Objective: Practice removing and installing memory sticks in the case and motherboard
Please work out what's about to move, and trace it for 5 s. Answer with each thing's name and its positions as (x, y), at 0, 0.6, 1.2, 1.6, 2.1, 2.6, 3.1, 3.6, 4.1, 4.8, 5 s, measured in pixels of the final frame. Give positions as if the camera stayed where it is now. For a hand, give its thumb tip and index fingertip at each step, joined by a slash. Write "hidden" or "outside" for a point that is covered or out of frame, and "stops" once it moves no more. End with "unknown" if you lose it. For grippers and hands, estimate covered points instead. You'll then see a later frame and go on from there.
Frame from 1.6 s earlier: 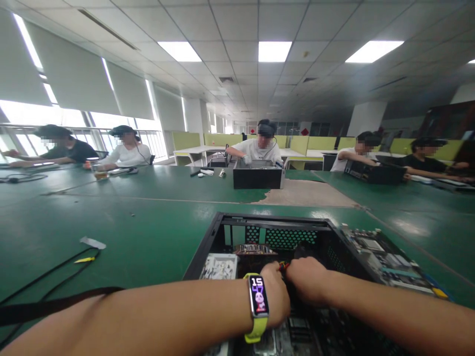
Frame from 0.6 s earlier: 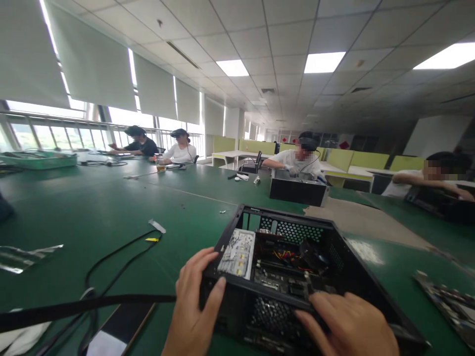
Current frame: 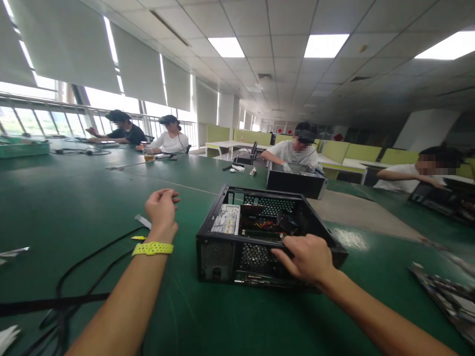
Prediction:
black open computer case: (266, 237) (215, 206) (218, 211) stops
motherboard: (447, 300) (447, 300) (474, 320) (404, 320) outside outside outside stops
left hand: (176, 191)/(176, 190) (258, 226)/(264, 235) (310, 293)/(301, 306) (306, 291)/(299, 304) (305, 324)/(306, 322) (302, 324)/(301, 323) (296, 320)/(296, 320) (297, 319)/(296, 320) (294, 316)/(295, 318) stops
right hand: (276, 250)/(290, 253) (247, 227)/(249, 216) outside (405, 303)/(395, 280) (330, 337)/(324, 335) (326, 331)/(326, 335) (328, 334)/(327, 335) (328, 333)/(322, 333) (328, 333)/(320, 330) (329, 330)/(326, 333) (329, 333)/(325, 333)

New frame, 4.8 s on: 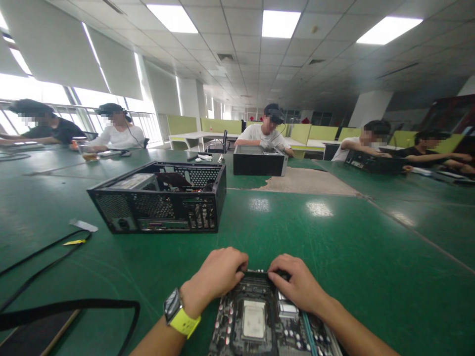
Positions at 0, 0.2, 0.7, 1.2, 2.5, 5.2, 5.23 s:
motherboard: (267, 317) (266, 316) (266, 318) (268, 321) (267, 319) (369, 275) (370, 274)
green memory stick: hidden hidden hidden (254, 275) (254, 274) (216, 255) (219, 254)
left hand: (238, 274)/(241, 275) (238, 273)/(240, 274) (237, 275)/(237, 275) (235, 274)/(236, 275) (232, 274)/(233, 277) (219, 257)/(218, 265) (222, 257)/(221, 263)

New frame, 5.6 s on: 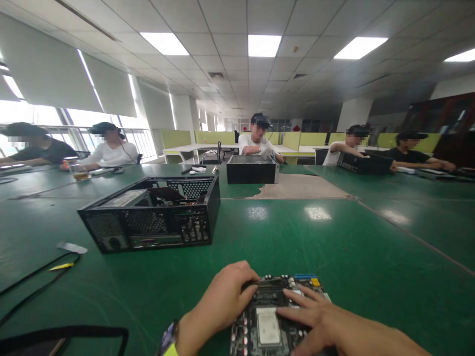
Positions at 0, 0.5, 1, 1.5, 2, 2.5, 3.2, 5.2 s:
green memory stick: (240, 271) (273, 277) (269, 279) (268, 280) (269, 278) (267, 278) (265, 278) (138, 273)
left hand: (255, 287)/(262, 289) (258, 282)/(266, 279) (250, 280)/(260, 277) (253, 282)/(260, 281) (255, 278)/(263, 277) (253, 280)/(261, 280) (252, 281)/(256, 281) (125, 288)/(124, 300)
right hand: outside (284, 284)/(282, 287) (284, 285)/(281, 287) (284, 284)/(281, 287) (285, 285)/(282, 286) (283, 285)/(277, 282) (281, 284)/(279, 286) unknown

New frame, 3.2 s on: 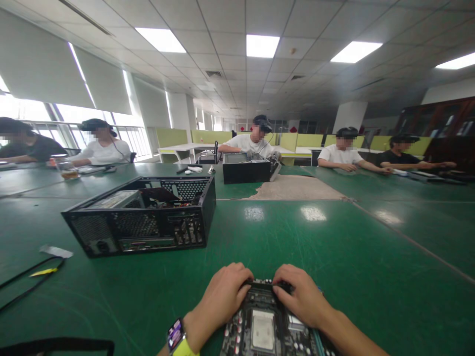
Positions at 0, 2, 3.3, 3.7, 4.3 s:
motherboard: (273, 324) hidden (412, 255) (412, 255) hidden
green memory stick: (261, 283) (128, 279) outside (271, 346) (248, 286)
left hand: (248, 287)/(253, 286) (114, 296)/(112, 308) outside/(251, 354) outside/(254, 351) (234, 309)/(236, 307)

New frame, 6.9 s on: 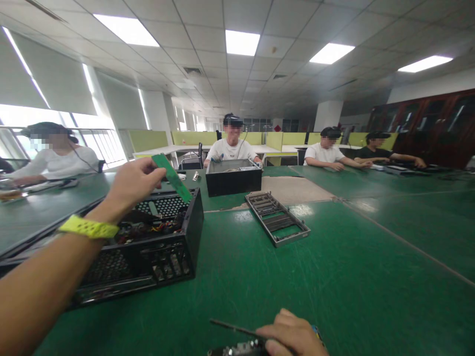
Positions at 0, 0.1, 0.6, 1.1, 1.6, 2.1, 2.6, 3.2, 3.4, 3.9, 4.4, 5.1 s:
motherboard: (245, 350) (245, 350) (245, 350) (245, 350) (245, 350) (245, 350) (245, 350) (245, 350) outside outside stops
green memory stick: (239, 329) (239, 338) (229, 314) hidden hidden hidden hidden hidden hidden (265, 324) (259, 320) (261, 330)
green memory stick: (171, 178) (207, 222) (217, 284) (105, 262) (105, 253) (47, 257) (105, 248) (89, 246) (214, 315) (256, 315) (243, 317) (236, 322)
gray slotted case panel: (276, 217) (276, 217) (276, 217) (274, 219) (263, 210) (107, 233) (130, 212) (119, 209) stops
left hand: (166, 173)/(161, 182) (203, 215)/(194, 221) (213, 253)/(228, 259) (106, 264)/(110, 259) (115, 246)/(133, 242) (59, 261)/(77, 251) (110, 252)/(117, 236) (102, 241)/(118, 240) (229, 315)/(226, 324) (279, 335)/(269, 343) (265, 326)/(252, 335) (247, 355)/(239, 330)
right hand: (265, 348)/(256, 340) (273, 347)/(260, 346) (234, 300)/(241, 339) (280, 244)/(285, 245) (281, 215)/(287, 219) (145, 259)/(166, 231) (181, 228)/(194, 209) (177, 265)/(178, 257) outside/(247, 336) (272, 342)/(270, 327) (267, 328)/(269, 333) (276, 337)/(274, 341)

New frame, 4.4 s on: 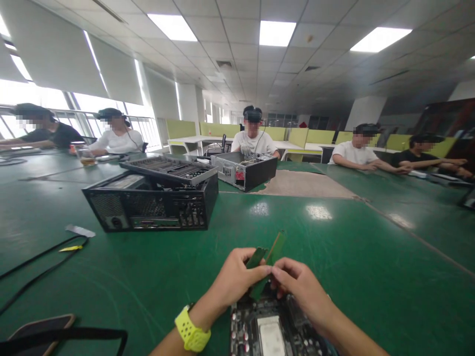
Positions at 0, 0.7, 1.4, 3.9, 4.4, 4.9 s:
motherboard: (281, 326) (281, 326) (281, 326) (433, 281) (359, 291) (283, 325)
green memory stick: (268, 264) (268, 279) (266, 281) (345, 248) (312, 281) hidden
green memory stick: (255, 259) (248, 267) (251, 279) hidden (268, 257) (266, 247)
left hand: (272, 267)/(261, 273) (254, 290)/(250, 273) (250, 291)/(248, 289) (283, 326)/(277, 311) (283, 266)/(279, 266) (264, 253)/(264, 258)
right hand: (274, 268)/(275, 277) (279, 286)/(278, 289) (282, 289)/(275, 280) (353, 280)/(351, 281) (329, 302)/(331, 316) unknown

